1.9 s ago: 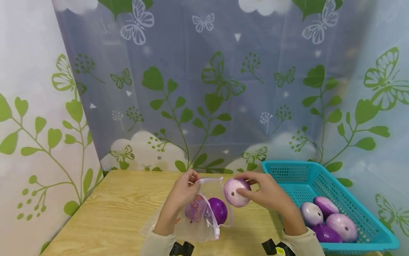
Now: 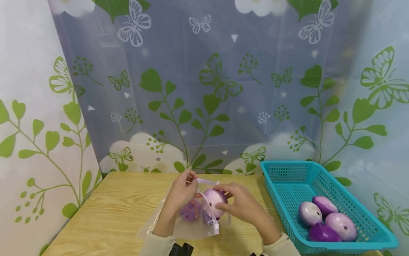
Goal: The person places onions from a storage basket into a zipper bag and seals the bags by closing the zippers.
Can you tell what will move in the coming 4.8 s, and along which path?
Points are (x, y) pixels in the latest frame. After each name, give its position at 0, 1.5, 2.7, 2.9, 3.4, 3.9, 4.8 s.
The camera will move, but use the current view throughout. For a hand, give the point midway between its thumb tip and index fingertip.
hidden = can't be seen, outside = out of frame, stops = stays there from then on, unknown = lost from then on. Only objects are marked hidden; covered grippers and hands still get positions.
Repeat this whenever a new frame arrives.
pale pink-purple onion: (215, 203) (196, 215) (190, 227) stops
right hand: (215, 193) (213, 197) (223, 193) (225, 192) (227, 190) (234, 188) (280, 180)

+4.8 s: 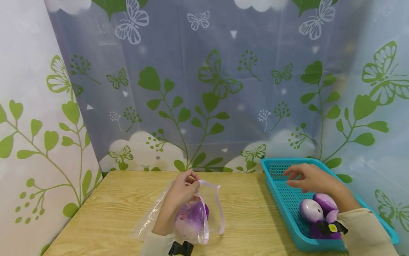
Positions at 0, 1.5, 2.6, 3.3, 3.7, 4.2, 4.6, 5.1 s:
dark purple onion: (325, 203) (325, 203) (325, 203) (323, 203) (324, 203) (324, 203) (322, 199) (321, 194)
right hand: (280, 178) (311, 188) (311, 190) stops

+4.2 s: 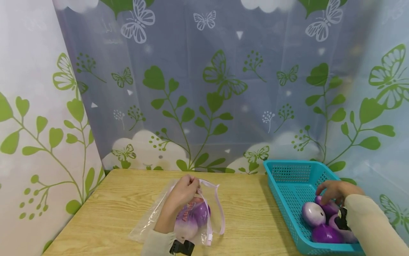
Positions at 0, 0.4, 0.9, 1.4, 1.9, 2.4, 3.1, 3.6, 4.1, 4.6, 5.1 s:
dark purple onion: (328, 206) (327, 202) (325, 197) (316, 179) (294, 170) (268, 175) (238, 191) (220, 198) (214, 196) (207, 198) (201, 194)
left hand: (199, 179) (198, 178) (198, 177) (198, 178) (198, 177) (197, 178) (198, 178) (199, 177) (198, 176) (196, 174) (194, 172)

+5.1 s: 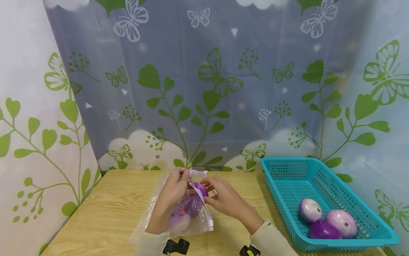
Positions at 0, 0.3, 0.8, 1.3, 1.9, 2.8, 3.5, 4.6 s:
dark purple onion: (197, 193) (195, 194) (191, 195) (187, 197) hidden hidden hidden hidden
right hand: (202, 188) (202, 189) (202, 190) (201, 190) (200, 191) (240, 175) (280, 176) (302, 194)

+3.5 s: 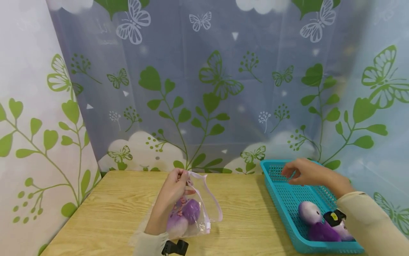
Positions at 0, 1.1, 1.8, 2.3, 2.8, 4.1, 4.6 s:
white and purple onion: (310, 213) (310, 213) (307, 213) (305, 212) (306, 209) (301, 189) (288, 185)
right hand: (280, 178) (301, 196) (294, 200) (292, 199) (295, 197) (292, 179) (280, 176)

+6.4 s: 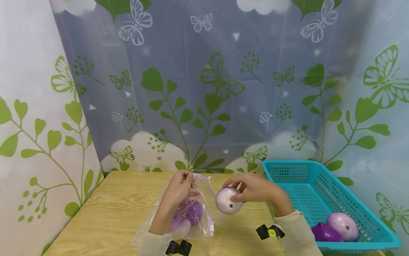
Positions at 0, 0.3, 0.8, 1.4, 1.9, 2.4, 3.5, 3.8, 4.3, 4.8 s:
white and purple onion: (229, 201) (221, 202) (215, 205) (207, 211) (206, 216) (204, 219) (199, 221) stops
right hand: (226, 190) (218, 192) (213, 195) (208, 200) (211, 204) (210, 204) (213, 205) (221, 200) (238, 192) (256, 187)

